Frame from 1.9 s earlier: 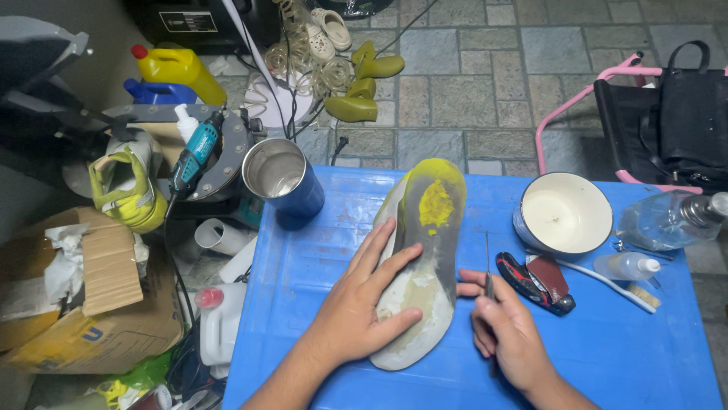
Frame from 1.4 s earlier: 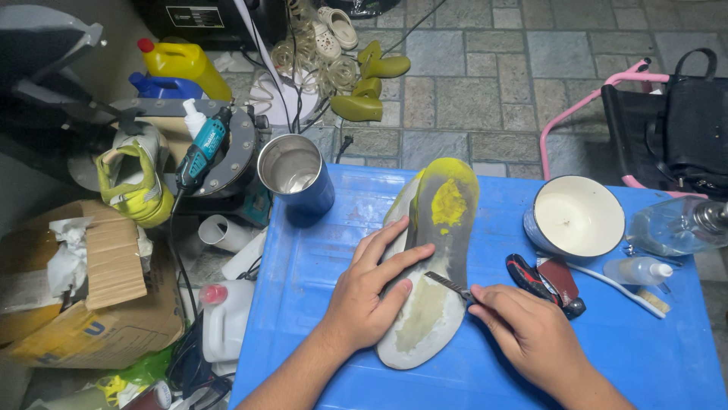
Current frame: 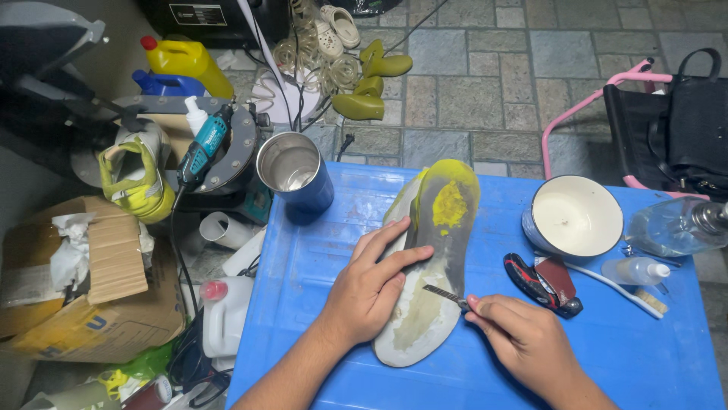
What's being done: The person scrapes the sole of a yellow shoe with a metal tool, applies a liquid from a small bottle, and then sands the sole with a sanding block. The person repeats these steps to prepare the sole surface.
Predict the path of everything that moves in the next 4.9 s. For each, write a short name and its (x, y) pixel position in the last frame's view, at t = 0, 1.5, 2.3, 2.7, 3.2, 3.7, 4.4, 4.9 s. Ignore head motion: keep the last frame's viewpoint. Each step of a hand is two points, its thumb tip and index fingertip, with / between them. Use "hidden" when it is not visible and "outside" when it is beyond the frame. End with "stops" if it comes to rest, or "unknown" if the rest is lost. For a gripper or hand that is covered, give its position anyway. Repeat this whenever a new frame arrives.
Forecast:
thin utility knife with red and black handle: (473, 307) (472, 308) (475, 306) (473, 305) (472, 306) (469, 304) (473, 319) (510, 307)
left hand: (399, 279)/(427, 250) (398, 281)/(428, 254) (399, 281)/(429, 255) (399, 281)/(430, 256) (399, 280)/(429, 255) (399, 280)/(427, 254) (397, 278)/(426, 252) (429, 308)/(432, 274)
right hand: (467, 321)/(474, 307) (468, 321)/(472, 305) (473, 319)/(476, 305) (472, 321)/(475, 307) (470, 320)/(473, 307) (468, 320)/(469, 308) (473, 332)/(479, 322) (499, 294)/(485, 279)

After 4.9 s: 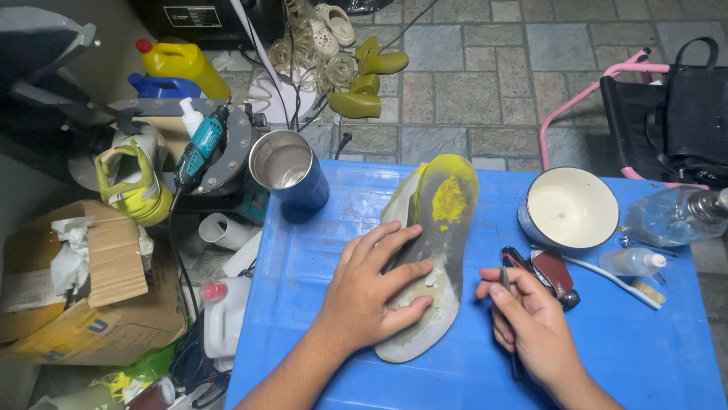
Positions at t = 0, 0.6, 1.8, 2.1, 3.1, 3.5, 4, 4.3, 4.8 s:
thin utility knife with red and black handle: (507, 301) (496, 305) (492, 291) (462, 319) (454, 322) (459, 306) (459, 310) (465, 300) (470, 296)
left hand: (424, 304)/(427, 268) (430, 291)/(427, 273) (425, 280)/(409, 256) (408, 262)/(410, 252) (402, 262)/(411, 252) (401, 261)/(411, 252) (402, 261)/(412, 252) (402, 262)/(402, 231) (402, 262)/(410, 233)
right hand: (497, 288)/(482, 274) (485, 302)/(468, 284) (496, 297)/(479, 270) (458, 333)/(462, 315) (447, 331)/(459, 326) (453, 317)/(464, 315) (453, 318)/(465, 316) (456, 309)/(468, 303) (461, 303)/(472, 297)

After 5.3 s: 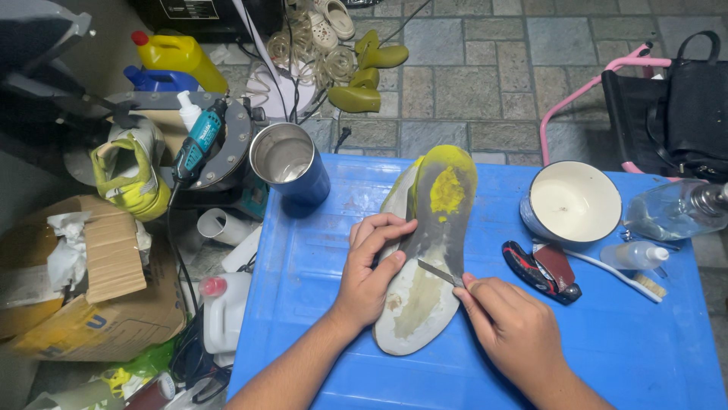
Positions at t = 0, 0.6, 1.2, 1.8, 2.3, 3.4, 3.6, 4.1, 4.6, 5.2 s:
left hand: (402, 257)/(412, 227) (394, 264)/(412, 227) (392, 276)/(411, 227) stops

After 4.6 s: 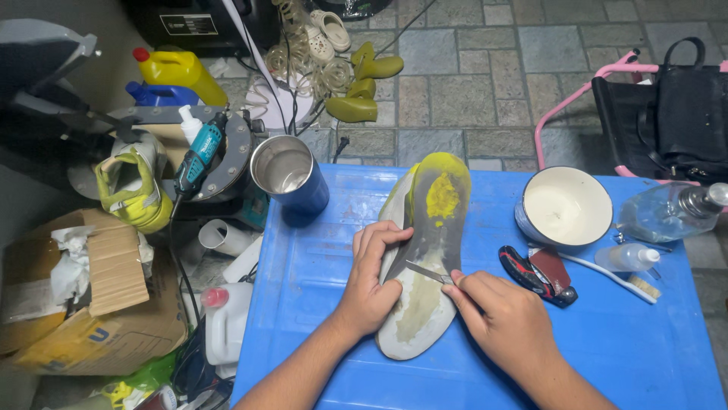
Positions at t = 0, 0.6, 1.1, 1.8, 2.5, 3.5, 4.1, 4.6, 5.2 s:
left hand: (394, 283)/(408, 234) (394, 285)/(408, 238) (392, 286)/(408, 241) (388, 284)/(404, 239) (458, 324)/(399, 239) (448, 325)/(391, 230) (441, 316)/(394, 230) stops
right hand: (448, 292)/(461, 290) (448, 297)/(462, 294) (452, 302)/(466, 298) (464, 290)/(472, 280) (468, 290)/(461, 267) (461, 283)/(466, 270) (456, 282)/(471, 278) (454, 282)/(466, 279) (452, 282)/(465, 277)

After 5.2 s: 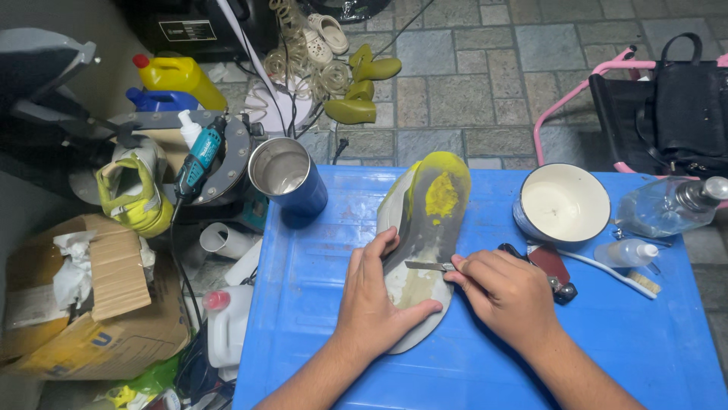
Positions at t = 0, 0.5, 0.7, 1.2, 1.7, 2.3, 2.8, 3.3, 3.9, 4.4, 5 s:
right hand: (448, 277)/(461, 272) (447, 275)/(461, 272) (447, 277)/(461, 272) (446, 272)/(459, 265) (450, 276)/(463, 270) (454, 277)/(468, 269) (450, 276)/(466, 270) (447, 269)/(461, 265) (445, 272)/(460, 268) (448, 277)/(464, 273) (462, 276)/(478, 272)

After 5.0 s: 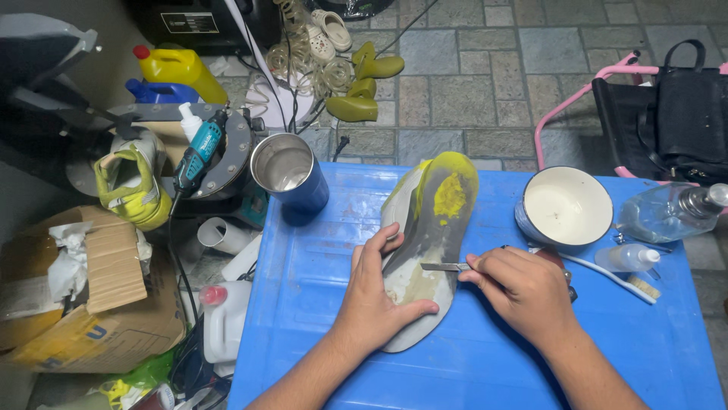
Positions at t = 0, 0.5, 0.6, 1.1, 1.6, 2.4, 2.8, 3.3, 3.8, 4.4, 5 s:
thin utility knife with red and black handle: (474, 269) (472, 268) (468, 263) (470, 268) (479, 285) hidden hidden hidden (485, 277) (480, 307) (478, 307)
left hand: (436, 313)/(392, 225) (436, 311)/(390, 224) (437, 309)/(390, 223) (437, 308)/(397, 228) (420, 281)/(410, 234) (418, 279)/(408, 232) (419, 280)/(408, 232) (420, 280)/(407, 232) (423, 280)/(420, 241) (437, 283)/(431, 260) (425, 253)/(431, 231)
right hand: (464, 276)/(481, 272) (460, 277)/(473, 272) (456, 274)/(472, 268) (460, 277)/(473, 266) (474, 296)/(476, 269) (447, 287)/(426, 254) (447, 289)/(422, 254) (445, 288)/(424, 251) (477, 274)/(487, 235) (445, 296)/(450, 261) (441, 299)/(447, 264)

